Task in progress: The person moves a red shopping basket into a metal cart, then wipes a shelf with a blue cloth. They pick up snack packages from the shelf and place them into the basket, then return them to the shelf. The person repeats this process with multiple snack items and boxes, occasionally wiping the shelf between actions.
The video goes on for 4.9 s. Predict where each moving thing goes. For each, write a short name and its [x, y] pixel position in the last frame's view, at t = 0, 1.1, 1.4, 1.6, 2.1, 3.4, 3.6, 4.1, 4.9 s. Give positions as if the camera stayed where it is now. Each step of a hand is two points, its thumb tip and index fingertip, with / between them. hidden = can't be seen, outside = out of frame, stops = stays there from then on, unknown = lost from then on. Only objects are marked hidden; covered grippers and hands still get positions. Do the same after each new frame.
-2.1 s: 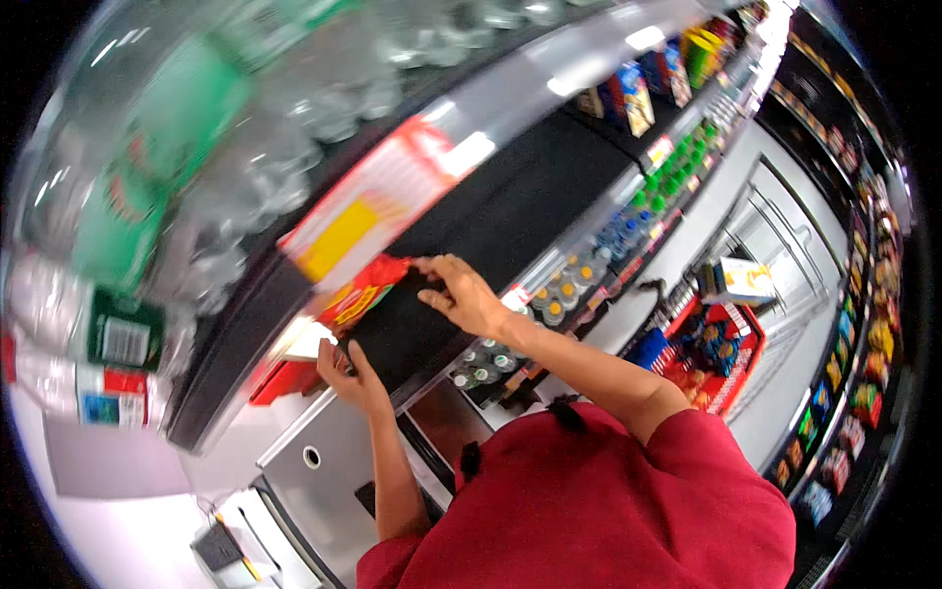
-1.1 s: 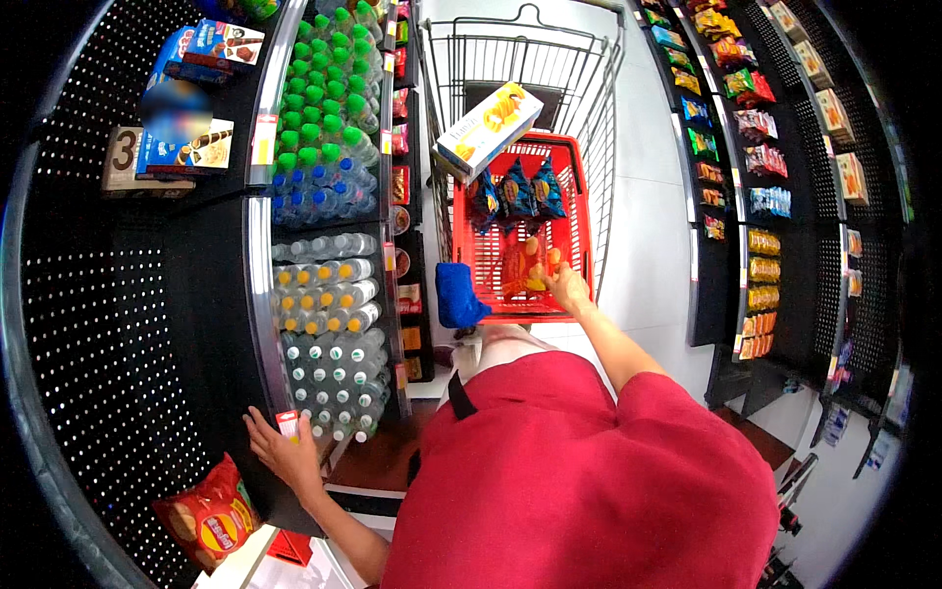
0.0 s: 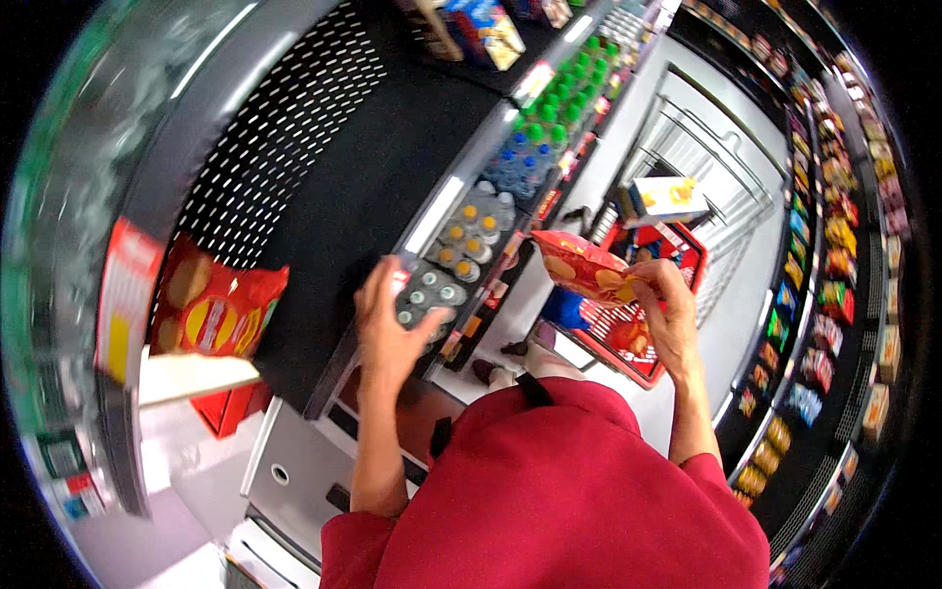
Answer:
red chip bag with yellow band: [586, 268] [248, 353] [251, 344] [245, 344] [243, 333] stops
red Lay's chip bag: [630, 336] [630, 336] [630, 336] [630, 336] [630, 336] [637, 294] [613, 274] [394, 353] [262, 375]
left hand: [438, 314]/[394, 260] [280, 364]/[256, 360] [282, 366]/[258, 362] [277, 371]/[251, 369] [366, 356]/[354, 342] [484, 332]/[474, 307] [515, 340]/[494, 297] [424, 371]/[393, 355] [306, 390]/[281, 389]
right hand: [638, 287]/[639, 277] [254, 311]/[251, 273] [302, 331]/[291, 303] [310, 324]/[299, 297] [519, 307]/[514, 287] [650, 317]/[653, 312] [643, 289]/[641, 279] [432, 315]/[430, 305] [302, 354]/[299, 331]

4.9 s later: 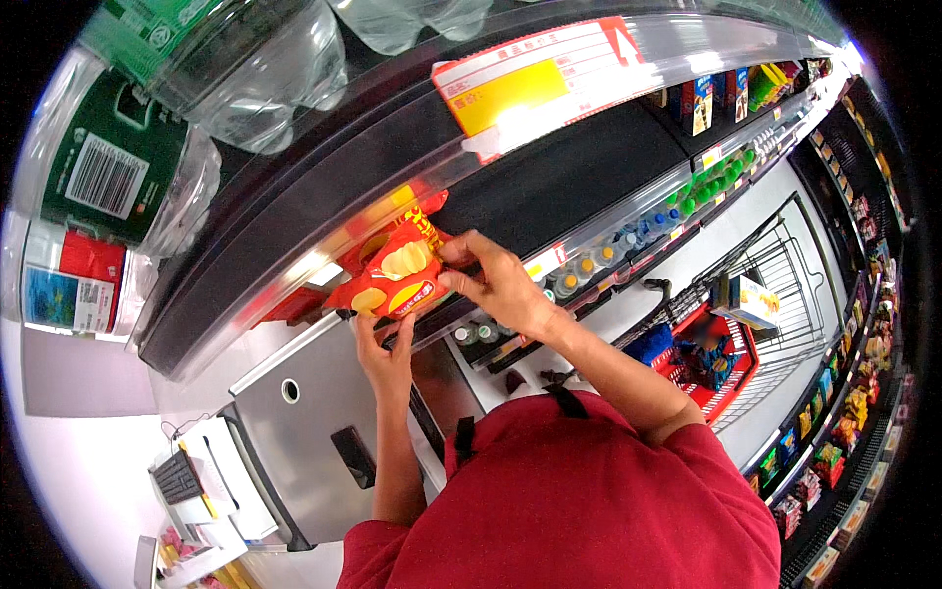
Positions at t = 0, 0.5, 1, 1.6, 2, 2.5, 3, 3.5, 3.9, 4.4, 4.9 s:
blue Lay's chip bag: [693, 331] [693, 331] [693, 331] [693, 331] [692, 331] [686, 336] [716, 365] [760, 301] [693, 237] [568, 162] [532, 162]
left hand: [410, 317]/[381, 303] [397, 318]/[365, 303] [478, 331]/[466, 352] [555, 263]/[550, 217] [540, 264]/[531, 206] [533, 270]/[528, 207] [545, 269]/[539, 206] [631, 288]/[626, 230] [634, 305]/[620, 232] [557, 231]/[543, 224] [502, 173]/[474, 164]
right hand: [446, 277]/[452, 254] [458, 290]/[459, 266] [570, 316]/[571, 301] [681, 348]/[686, 352] [686, 329]/[689, 343] [675, 355]/[672, 356] [707, 383]/[710, 384] [773, 341]/[778, 335] [758, 247]/[753, 242] [625, 103]/[604, 99] [534, 166]/[535, 127]

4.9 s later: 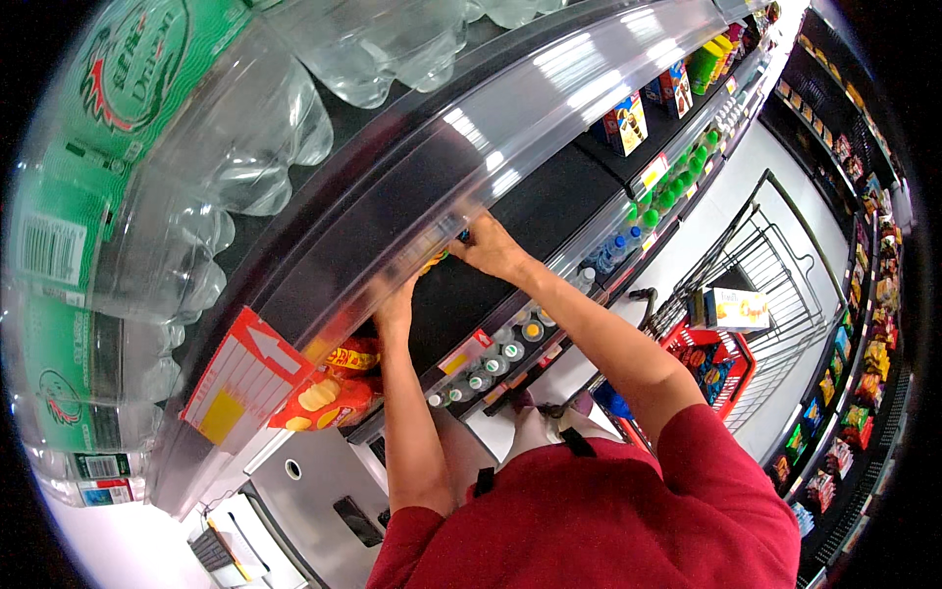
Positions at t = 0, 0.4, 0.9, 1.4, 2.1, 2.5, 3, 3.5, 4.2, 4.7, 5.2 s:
blue Lay's chip bag: [437, 250] [424, 234] [407, 210] stops
blue Lay's chip bag: [697, 361] [697, 361] [697, 361] [697, 361] [685, 363] [698, 386] [646, 327] [435, 272] [438, 263] [407, 239] [403, 235]
left hand: [418, 262]/[393, 256] [394, 256]/[367, 244] [403, 284]/[378, 273] [497, 311]/[486, 279] [496, 329]/[481, 278] [504, 334]/[489, 280] [551, 358]/[513, 281] [459, 310]/[422, 291] [433, 298]/[399, 284] [422, 303]/[387, 287] [505, 341]/[492, 374]
right hand: [447, 247]/[442, 203] [429, 235]/[427, 190] [483, 256]/[482, 215] [669, 370]/[676, 360] [684, 381]/[686, 384] [699, 407]/[705, 403] [711, 344]/[710, 331] [477, 206]/[470, 204] [480, 265]/[485, 231] [489, 267]/[490, 232] [665, 373]/[667, 364]

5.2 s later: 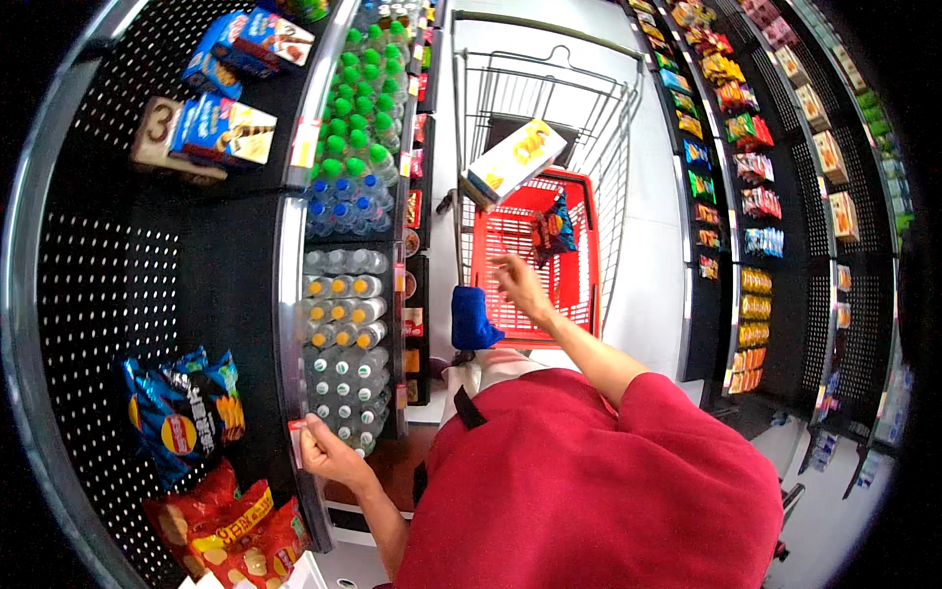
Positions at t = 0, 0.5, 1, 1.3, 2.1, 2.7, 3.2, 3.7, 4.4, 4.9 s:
blue Lay's chip bag: [553, 228] [553, 228] [548, 239] [536, 260] [258, 437] [227, 426] stops
left hand: [308, 415]/[328, 444] [378, 388]/[379, 423] [405, 385]/[398, 416] [436, 379]/[426, 391] [310, 427]/[287, 441] [280, 436]/[266, 441] [281, 437]/[260, 443] [334, 442]/[315, 438] [352, 352]/[322, 327] [313, 306]/[270, 275]
right hand: [496, 274]/[493, 264] [568, 252]/[578, 241] [562, 257]/[566, 254] [567, 272]/[568, 266] [224, 389]/[223, 380] [245, 406]/[214, 353] [264, 405]/[233, 361] [460, 340]/[458, 302] [472, 349]/[487, 311] [474, 338]/[485, 308]

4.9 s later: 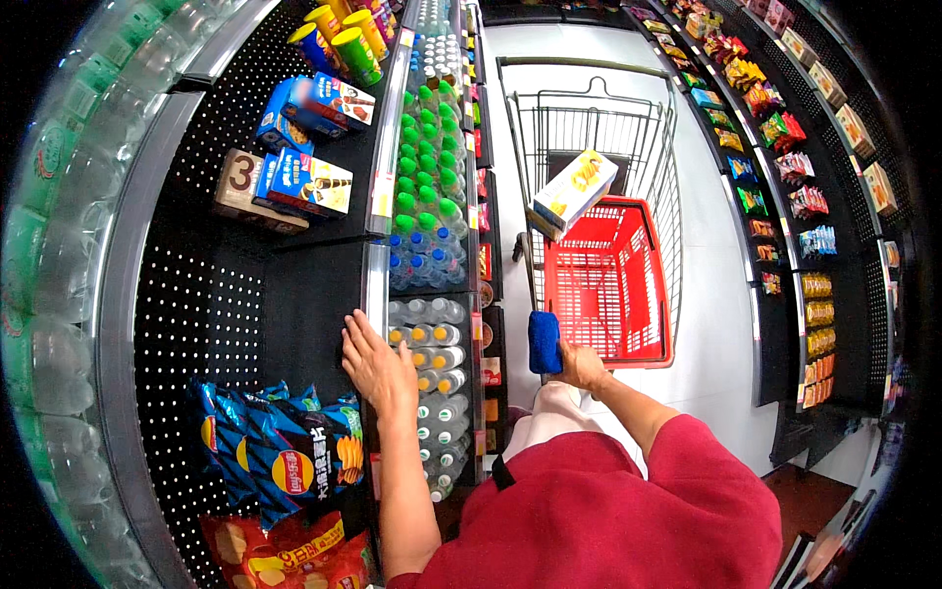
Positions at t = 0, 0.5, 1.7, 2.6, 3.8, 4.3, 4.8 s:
white and blue Franzzi cookie box: [574, 188] [574, 188] [574, 188] [574, 188] [574, 188] [557, 113] [509, 120]
metal shopping cart: [596, 209] [591, 193] [578, 143] stops
left hand: [398, 344]/[356, 313] [387, 346]/[356, 312] [383, 349]/[344, 326] [391, 346]/[351, 323] [384, 352]/[345, 329] [386, 353]/[347, 331] [394, 336]/[353, 321]
right hand: [554, 375]/[563, 346] [556, 352]/[568, 322] [542, 282]/[549, 260] [543, 286]/[553, 259] [553, 185]/[562, 190] [556, 150]/[558, 164] [543, 181]/[541, 176]

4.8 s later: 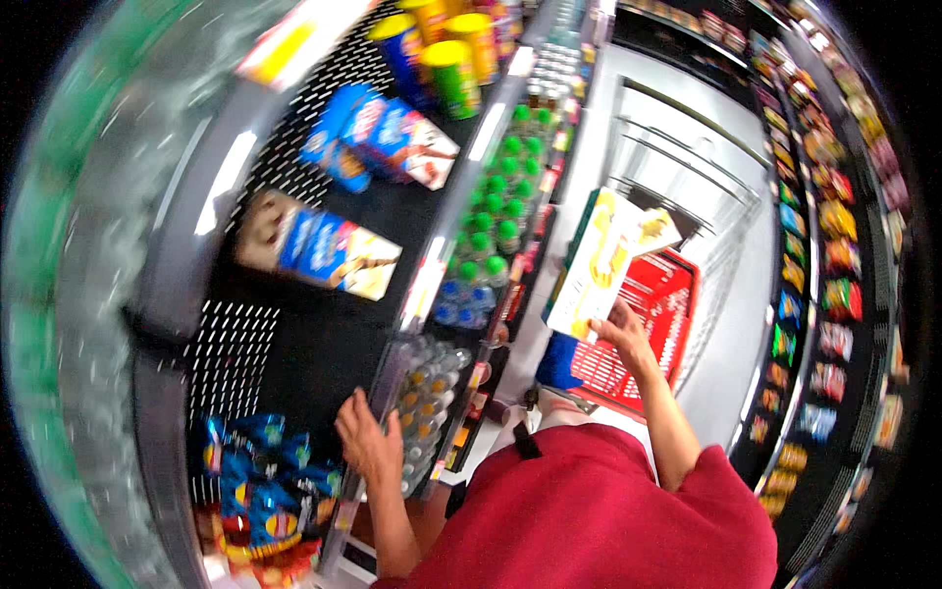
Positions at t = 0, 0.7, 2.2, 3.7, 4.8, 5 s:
white and blue Franzzi cookie box: [593, 265] [284, 390] [266, 352] stops
white and yellow-green Franzzi cookie box: [655, 231] [655, 231] [655, 231] [635, 237] [526, 321] [413, 377]
left hand: [391, 415]/[357, 392] [334, 399]/[315, 384] [279, 365]/[267, 359] [383, 404]/[361, 386] [478, 404]/[442, 366] [446, 421]/[414, 390]
right hand: [594, 321]/[596, 301] [371, 369]/[339, 338] [301, 349]/[284, 315] [614, 250]/[614, 260] [555, 364]/[549, 334] [490, 393]/[472, 361]

